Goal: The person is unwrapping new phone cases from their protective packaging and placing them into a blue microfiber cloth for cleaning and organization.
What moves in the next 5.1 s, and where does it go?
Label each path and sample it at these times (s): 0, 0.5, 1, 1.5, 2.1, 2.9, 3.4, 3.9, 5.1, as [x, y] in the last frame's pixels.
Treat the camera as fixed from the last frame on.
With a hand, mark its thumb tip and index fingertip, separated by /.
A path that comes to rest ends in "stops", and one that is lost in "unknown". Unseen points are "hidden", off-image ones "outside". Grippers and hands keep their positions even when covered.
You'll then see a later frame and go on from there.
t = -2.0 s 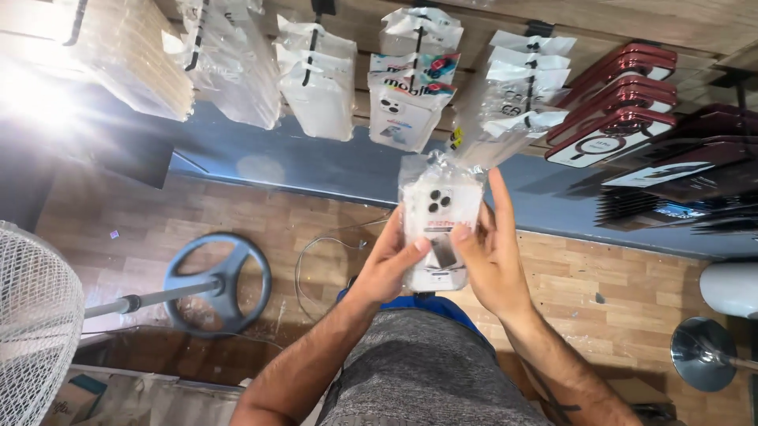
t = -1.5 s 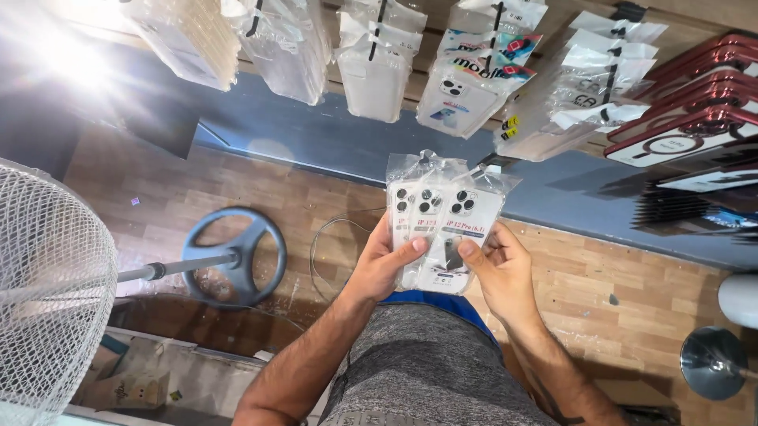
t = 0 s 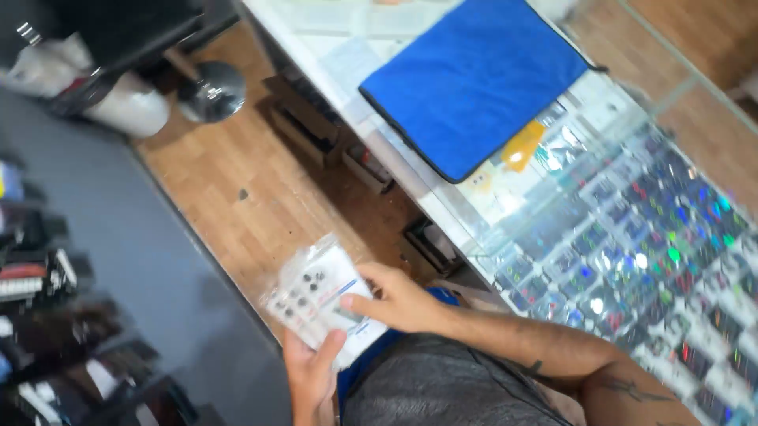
clear phone case in plastic sleeve: [339, 298] [369, 210] [361, 99] [364, 14] outside [427, 36] [434, 33] [407, 78] [437, 19]
clear phone case in plastic sleeve: [304, 310] [343, 201] [335, 87] outside outside stops
clear phone case in plastic sleeve: [285, 315] [312, 168] [329, 18] outside hidden hidden hidden hidden hidden
blue and gray microfiber cloth: [476, 83] [476, 83] [476, 83] [476, 83] [471, 79] [474, 54] [473, 36] stops
left hand: [339, 329]/[312, 299] [355, 229]/[342, 185] [347, 101]/[330, 70] [355, 5]/outside [363, 16]/outside [429, 39]/[446, 43] [433, 13]/[457, 41] [424, 30]/[452, 75] [424, 20]/[447, 41]
right hand: [344, 299]/[341, 282] [377, 233]/[385, 213] [438, 138]/[444, 133] [474, 126]/[490, 144] [481, 138]/[481, 152] [482, 94]/[490, 102] [402, 51]/[412, 27] [421, 37]/[435, 10] [399, 46]/[406, 26]

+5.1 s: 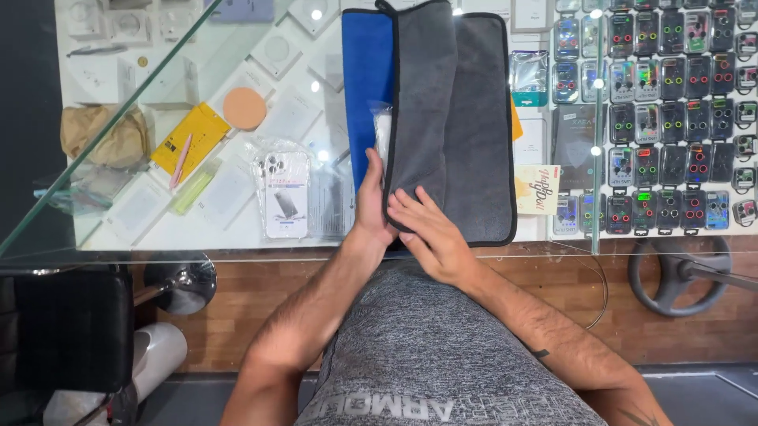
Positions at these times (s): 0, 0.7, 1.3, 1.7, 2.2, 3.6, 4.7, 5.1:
clear phone case in plastic sleeve: [383, 142] [394, 191] [217, 202] [211, 210] stops
clear phone case in plastic sleeve: [285, 194] [285, 194] [285, 194] [285, 194] [302, 191] [400, 195] [387, 211] [389, 201]
left hand: [369, 153]/[404, 142] [375, 179]/[378, 144] [244, 200]/[199, 185] [291, 197]/[250, 176] [306, 200]/[270, 172] [373, 189]/[374, 157] [368, 169]/[406, 167] [392, 195]/[378, 155]
right hand: [405, 227]/[391, 206] [446, 172]/[439, 152] [511, 170]/[507, 167] [504, 169]/[496, 161] [509, 164]/[504, 149] [450, 157]/[437, 141] [384, 202]/[374, 168] [452, 151]/[448, 150]

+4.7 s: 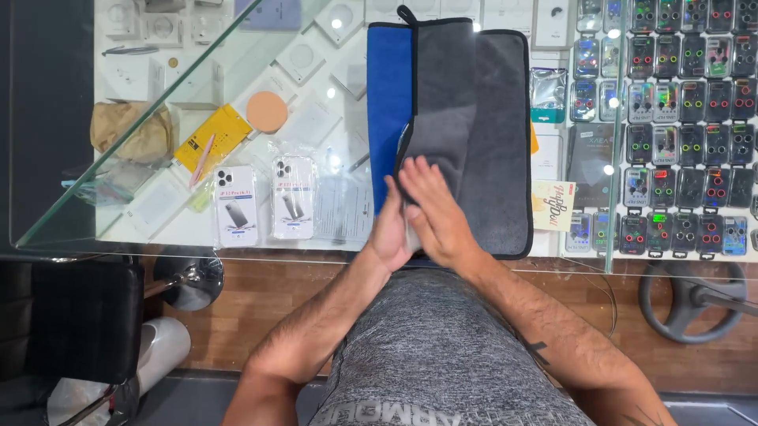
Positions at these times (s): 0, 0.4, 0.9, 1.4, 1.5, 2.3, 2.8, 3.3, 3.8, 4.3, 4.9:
clear phone case in plastic sleeve: [409, 219] [411, 210] [234, 199] [230, 214] stops
clear phone case in plastic sleeve: [293, 196] [293, 196] [293, 196] [293, 196] [301, 183] [411, 185] [405, 188] [402, 195] [425, 215] [398, 209] [283, 233]
blue and gray microfiber cloth: [450, 136] [463, 131] [465, 132] [462, 131] [464, 134] [452, 140] [451, 142] [454, 137] [454, 142] [448, 141] [466, 131]
left hand: [392, 177]/[428, 178] [416, 203]/[402, 164] [256, 199]/[214, 185] [309, 194]/[275, 174] [317, 197]/[279, 171] [397, 181]/[404, 155] [362, 175]/[405, 156] [385, 182]/[379, 161] [398, 174]/[436, 162] [377, 168]/[421, 169] [291, 202]/[269, 175]
right hand: [407, 210]/[400, 176] [473, 165]/[469, 163] [520, 167]/[506, 147] [520, 162]/[506, 150] [522, 165]/[509, 151] [423, 196]/[415, 167] [400, 220]/[390, 192] [491, 167]/[476, 158] [431, 188]/[423, 158] [410, 231]/[396, 206] [546, 176]/[547, 188]

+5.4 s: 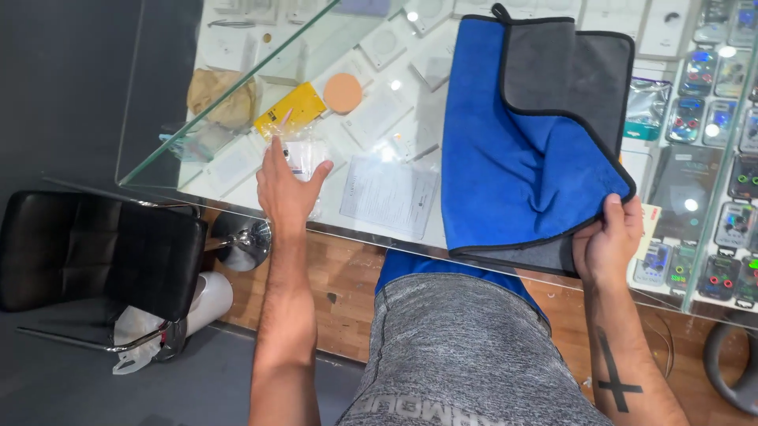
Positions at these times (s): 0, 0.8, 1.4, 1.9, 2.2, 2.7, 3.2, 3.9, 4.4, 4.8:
clear phone case in plastic sleeve: [303, 166] [311, 172] [311, 172] [334, 159] [506, 220] [613, 399] outside outside outside outside
left hand: [329, 162]/[273, 136] [403, 177]/[370, 145] [370, 188]/[336, 165] [356, 184]/[308, 131] [484, 247]/[487, 182] [620, 357]/[629, 343] outside outside outside outside
right hand: [614, 196]/[614, 183] [610, 225]/[621, 222] [634, 255]/[639, 281] [547, 247]/[547, 251] [476, 250]/[510, 220] [574, 385]/[607, 371] outside outside outside outside

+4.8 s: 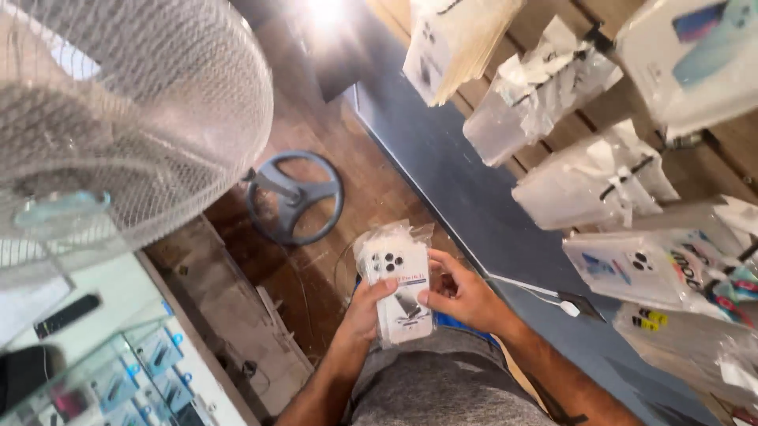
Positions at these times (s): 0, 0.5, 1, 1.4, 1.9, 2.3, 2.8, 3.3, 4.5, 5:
clear phone case in plastic sleeve: hidden [357, 200] [357, 197] [346, 197] [346, 213] [337, 205] [337, 204] [339, 207] [339, 232] [480, 340]
clear phone case in plastic sleeve: [404, 291] [382, 210] [377, 211] [373, 210] [397, 97] [398, 58] [416, 47] [413, 51] [413, 51] hidden
left hand: [397, 280]/[405, 261] [386, 211]/[404, 193] [376, 221]/[396, 198] [366, 203]/[382, 191] [355, 209]/[367, 202] [342, 202]/[361, 197] [342, 202]/[361, 196] [345, 206]/[358, 198] [345, 239]/[360, 225] [476, 363]/[491, 348]
right hand: [421, 297]/[422, 250] [390, 222]/[401, 199] [400, 213]/[413, 202] [389, 210]/[400, 204] [413, 109]/[431, 114] [413, 60]/[424, 69] [424, 65]/[444, 67] [359, 90]/[374, 62] [349, 168]/[355, 153] [490, 353]/[499, 336]

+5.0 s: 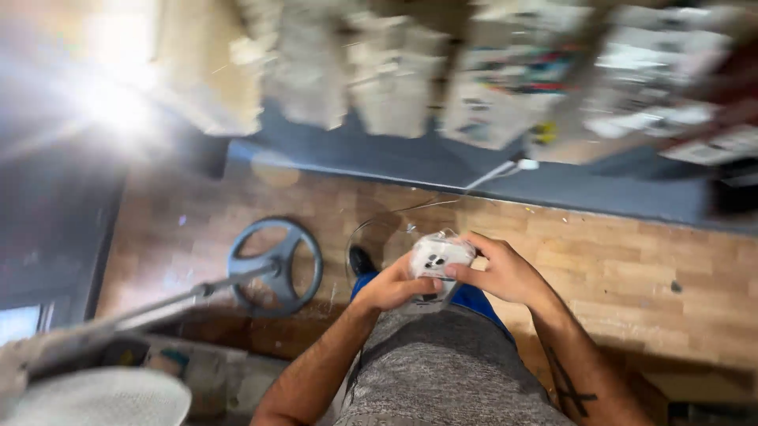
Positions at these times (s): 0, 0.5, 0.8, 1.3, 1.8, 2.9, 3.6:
clear phone case in plastic sleeve: [436, 267] [665, 341] [754, 373] outside outside outside outside
left hand: [443, 289]/[449, 266] [662, 330]/[662, 304] outside outside outside outside outside
right hand: [448, 272]/[448, 252] [706, 359]/[706, 348] outside outside outside outside outside

